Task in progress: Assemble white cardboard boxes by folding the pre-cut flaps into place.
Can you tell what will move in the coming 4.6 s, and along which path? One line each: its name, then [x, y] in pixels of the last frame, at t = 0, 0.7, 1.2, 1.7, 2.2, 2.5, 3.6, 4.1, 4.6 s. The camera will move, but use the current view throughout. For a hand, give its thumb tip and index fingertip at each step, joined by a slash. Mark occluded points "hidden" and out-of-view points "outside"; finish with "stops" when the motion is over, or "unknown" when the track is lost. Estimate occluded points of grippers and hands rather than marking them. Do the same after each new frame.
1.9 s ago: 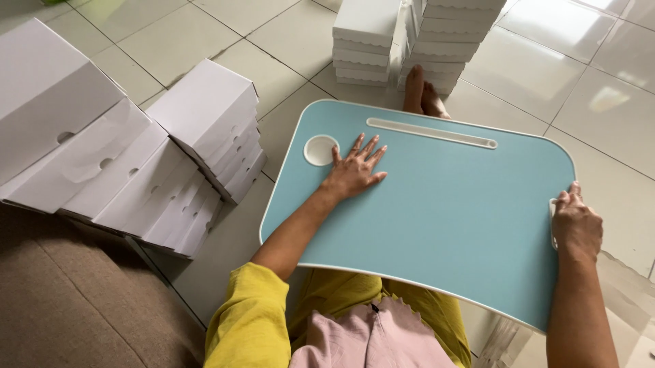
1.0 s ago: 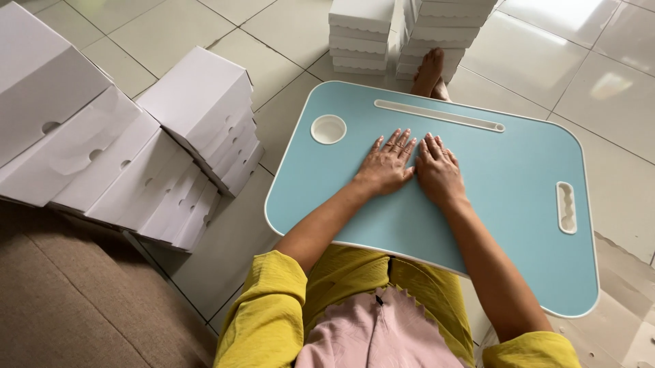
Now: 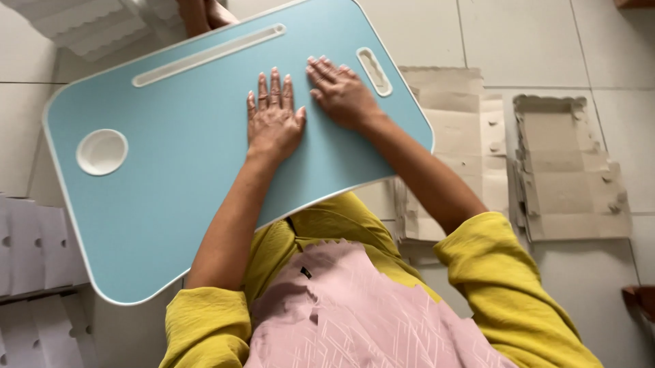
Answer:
white cardboard box blank: [450, 148] [466, 168] [466, 162] [528, 150] [323, 157] [247, 185] [270, 164] [260, 163] [255, 166]
left hand: [303, 110]/[287, 77] [423, 175]/[430, 124] [404, 174]/[413, 132] [347, 145]/[355, 119] [183, 121]/[212, 107] [74, 157]/[109, 140] [206, 195]/[203, 178] [265, 290]/[243, 232] [249, 264]/[247, 251]
right hand: [312, 93]/[306, 67] [405, 184]/[422, 172] [453, 170]/[455, 167] [551, 89]/[547, 97] [308, 192]/[296, 191] [319, 185]/[302, 205] [360, 117]/[336, 102] [332, 259]/[312, 206] [349, 230]/[330, 219]

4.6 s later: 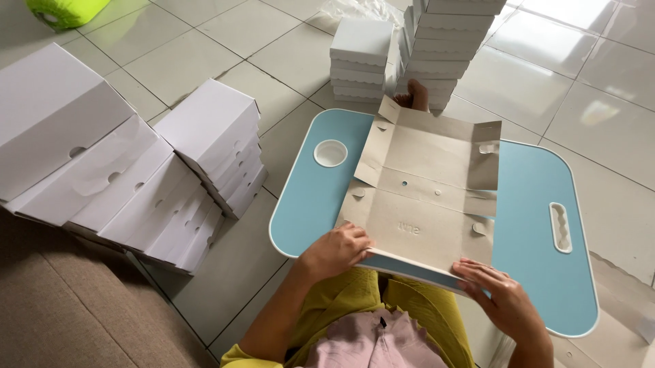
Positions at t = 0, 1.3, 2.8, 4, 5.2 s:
white cardboard box blank: [423, 191] [419, 192] [420, 199] [431, 205] [420, 205]
left hand: [370, 255]/[371, 247] [384, 287]/[390, 227] [346, 257]/[387, 239] [365, 207]/[357, 171] [414, 246]/[420, 218]
right hand: [464, 287]/[452, 268] [422, 291]/[443, 242] [443, 305]/[456, 254] [499, 217]/[513, 205] [426, 179]/[434, 159]

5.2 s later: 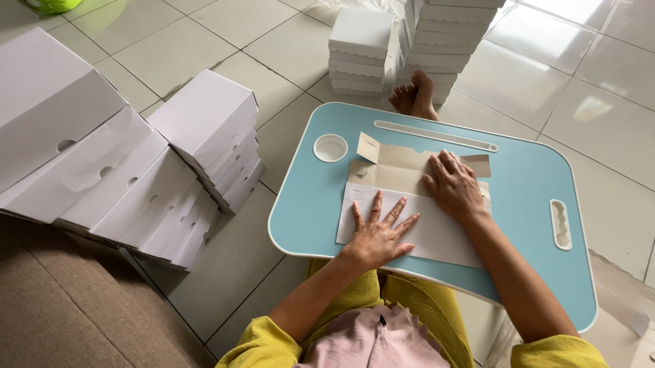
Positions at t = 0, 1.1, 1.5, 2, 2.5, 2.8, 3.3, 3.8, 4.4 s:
left hand: [411, 244]/[417, 216] [412, 248]/[417, 221] [412, 249]/[417, 220] [408, 212]/[408, 186] [385, 180]/[383, 170] [367, 169]/[363, 172] [427, 200]/[424, 180] [403, 188]/[395, 164] [400, 189]/[399, 163]
right hand: [423, 176]/[432, 156] [461, 159]/[464, 151] [456, 167]/[467, 162] [458, 190]/[453, 181] [445, 190]/[434, 174] [444, 190]/[434, 173] [423, 197]/[419, 183] [426, 184]/[430, 168] [409, 185]/[405, 160]

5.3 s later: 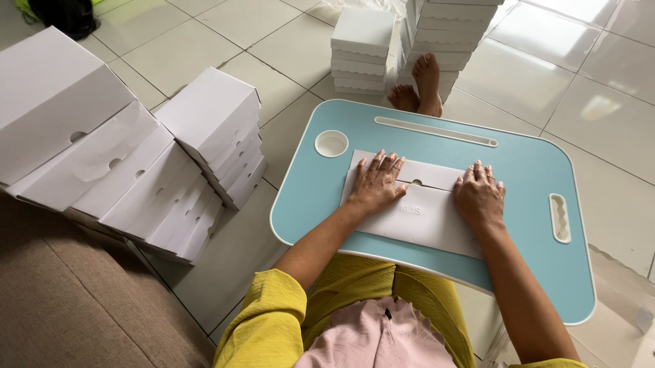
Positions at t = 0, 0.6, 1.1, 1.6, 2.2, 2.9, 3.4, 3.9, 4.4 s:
left hand: [404, 186]/[401, 161] [403, 185]/[402, 161] [450, 193]/[450, 172] [378, 175]/[377, 155] [376, 177]/[378, 155] [388, 181]/[393, 161] [401, 186]/[403, 165] [385, 178]/[389, 156] [385, 179]/[389, 157]
right hand: [460, 179]/[470, 169] [472, 179]/[489, 171] [473, 179]/[490, 171] [465, 177]/[477, 163] [386, 178]/[391, 161] [448, 179]/[457, 163] [449, 179]/[457, 162] [392, 180]/[393, 160] [406, 178]/[415, 159]

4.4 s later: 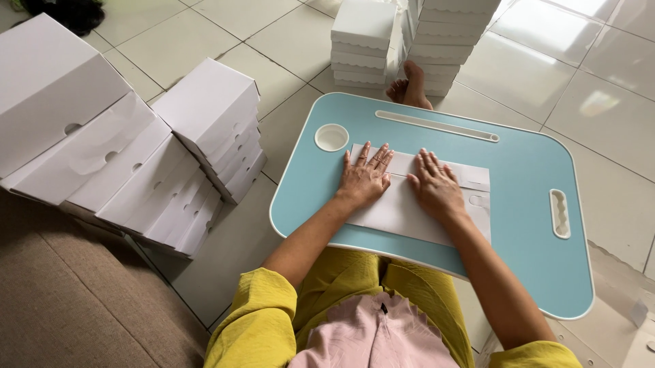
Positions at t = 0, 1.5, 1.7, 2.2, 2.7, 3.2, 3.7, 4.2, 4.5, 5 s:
white cardboard box blank: [417, 198] [418, 201] [418, 200] [420, 199] [420, 198] [417, 199] [418, 206] [422, 182] [423, 191] [422, 195]
left hand: [387, 175]/[391, 153] [390, 210]/[393, 185] [390, 212]/[394, 185] [391, 210]/[392, 183] [364, 200]/[362, 175] [363, 197]/[369, 167] [365, 185]/[374, 162] [365, 194]/[359, 193] [355, 224]/[352, 227] [387, 254]/[386, 233]
right hand: [408, 175]/[417, 156] [394, 202]/[387, 179] [394, 212]/[396, 184] [447, 207]/[458, 181] [450, 209]/[454, 185] [449, 211]/[455, 185] [472, 202]/[468, 184] [489, 223]/[484, 219] [469, 263]/[469, 256] [442, 275]/[444, 262]

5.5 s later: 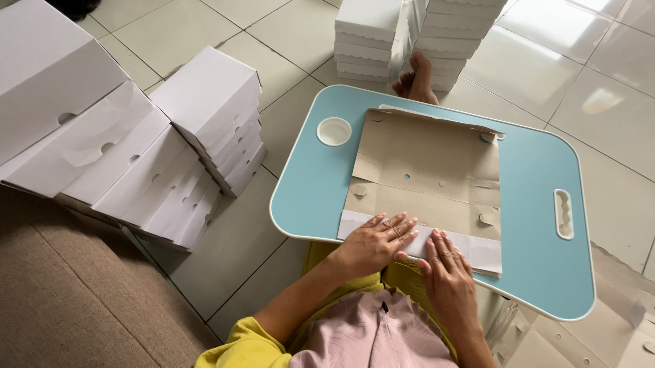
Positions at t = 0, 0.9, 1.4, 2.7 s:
left hand: [407, 257]/[418, 230] [354, 244]/[363, 213] [353, 231]/[358, 223] [384, 268]/[400, 233]
right hand: [420, 265]/[429, 240] [481, 269]/[497, 238] [503, 276]/[528, 240] [458, 282]/[511, 253]

